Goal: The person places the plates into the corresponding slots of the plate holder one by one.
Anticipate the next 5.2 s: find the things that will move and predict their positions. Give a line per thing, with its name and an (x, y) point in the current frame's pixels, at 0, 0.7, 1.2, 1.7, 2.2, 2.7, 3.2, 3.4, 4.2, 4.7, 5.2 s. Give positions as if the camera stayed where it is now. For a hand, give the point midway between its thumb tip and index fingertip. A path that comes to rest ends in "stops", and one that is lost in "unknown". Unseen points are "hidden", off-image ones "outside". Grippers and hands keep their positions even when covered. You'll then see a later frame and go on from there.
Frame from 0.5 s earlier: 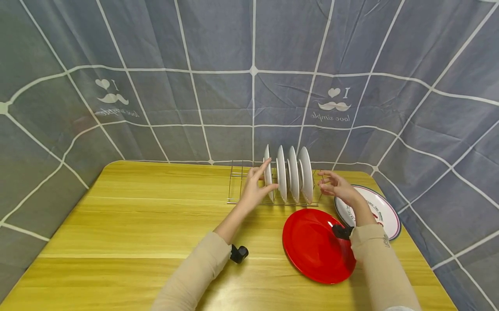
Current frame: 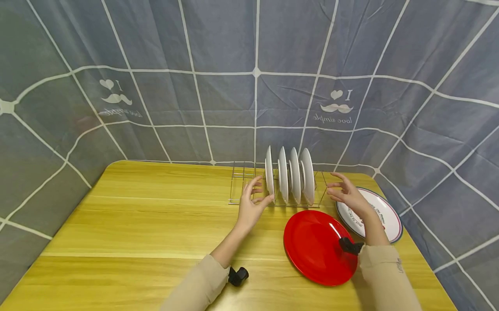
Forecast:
red plate: (320, 247) (320, 247) (321, 247) (318, 249) (306, 248) (286, 245) (255, 227) (246, 215) (247, 172) (255, 164) (259, 167)
left hand: (266, 186) (283, 224) (290, 233) (289, 237) (276, 236) (257, 231) (229, 211) (222, 200) (233, 164) (250, 159) (261, 165)
right hand: (327, 183) (358, 231) (347, 243) (341, 245) (327, 245) (307, 241) (318, 204) (329, 187) (319, 180) stops

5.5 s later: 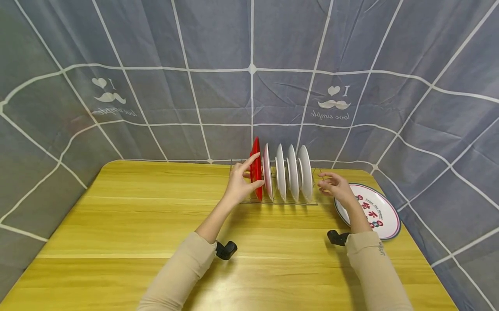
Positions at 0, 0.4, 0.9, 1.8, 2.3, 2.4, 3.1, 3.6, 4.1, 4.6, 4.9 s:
large white plate with red characters: (370, 212) (370, 212) (370, 212) (370, 212) (370, 212) (367, 211) (362, 217) (359, 223) (360, 216) (357, 209) (350, 201)
left hand: (259, 168) (259, 170) (260, 173) (320, 211) (323, 211) (324, 210) (331, 216) (333, 216) (337, 211) (337, 205) (331, 198)
right hand: (317, 180) (317, 180) (324, 178) (396, 205) (404, 214) (401, 214) (383, 230) (380, 236) (379, 231) (376, 224) (371, 214)

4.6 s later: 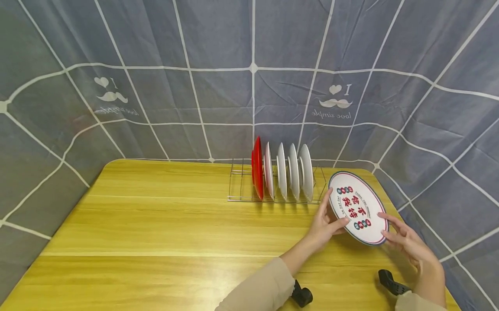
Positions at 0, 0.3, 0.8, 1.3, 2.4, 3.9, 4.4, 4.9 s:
large white plate with red characters: (358, 208) (350, 200) (326, 177) (288, 155) (211, 139) (246, 163) stops
left hand: (338, 204) (332, 197) (307, 177) (267, 157) (191, 145) (248, 171) (247, 175) (246, 183)
right hand: (378, 223) (373, 213) (362, 187) (330, 180) (318, 178) stops

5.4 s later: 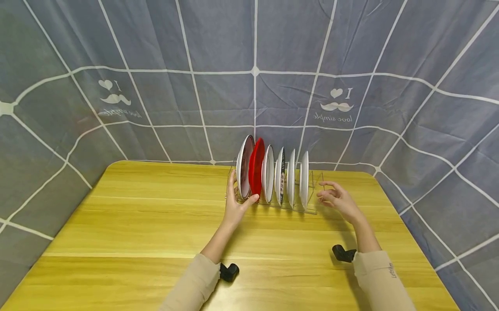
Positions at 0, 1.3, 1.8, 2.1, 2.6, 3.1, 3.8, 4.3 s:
white plate with thin dark rings: (268, 174) (248, 166) (248, 166) (248, 166) (248, 166) (248, 162) (255, 156) (253, 153)
red plate: (257, 168) (239, 158) (240, 158) (240, 158) (239, 158) (242, 153) (254, 145) (254, 142)
large white plate with red characters: (246, 167) (232, 150) (232, 150) (232, 150) (232, 149) (236, 142) (253, 134) (254, 131)
metal wire plate rack: (274, 194) (263, 205) (263, 205) (263, 205) (263, 206) (260, 205) (258, 206) (253, 205)
left hand: (243, 181) (222, 175) (268, 210) (287, 217) (286, 216) (276, 222) (251, 221) (241, 215)
right hand: (317, 189) (302, 205) (302, 197) (300, 197) (299, 200) (295, 210) (275, 218) (266, 216)

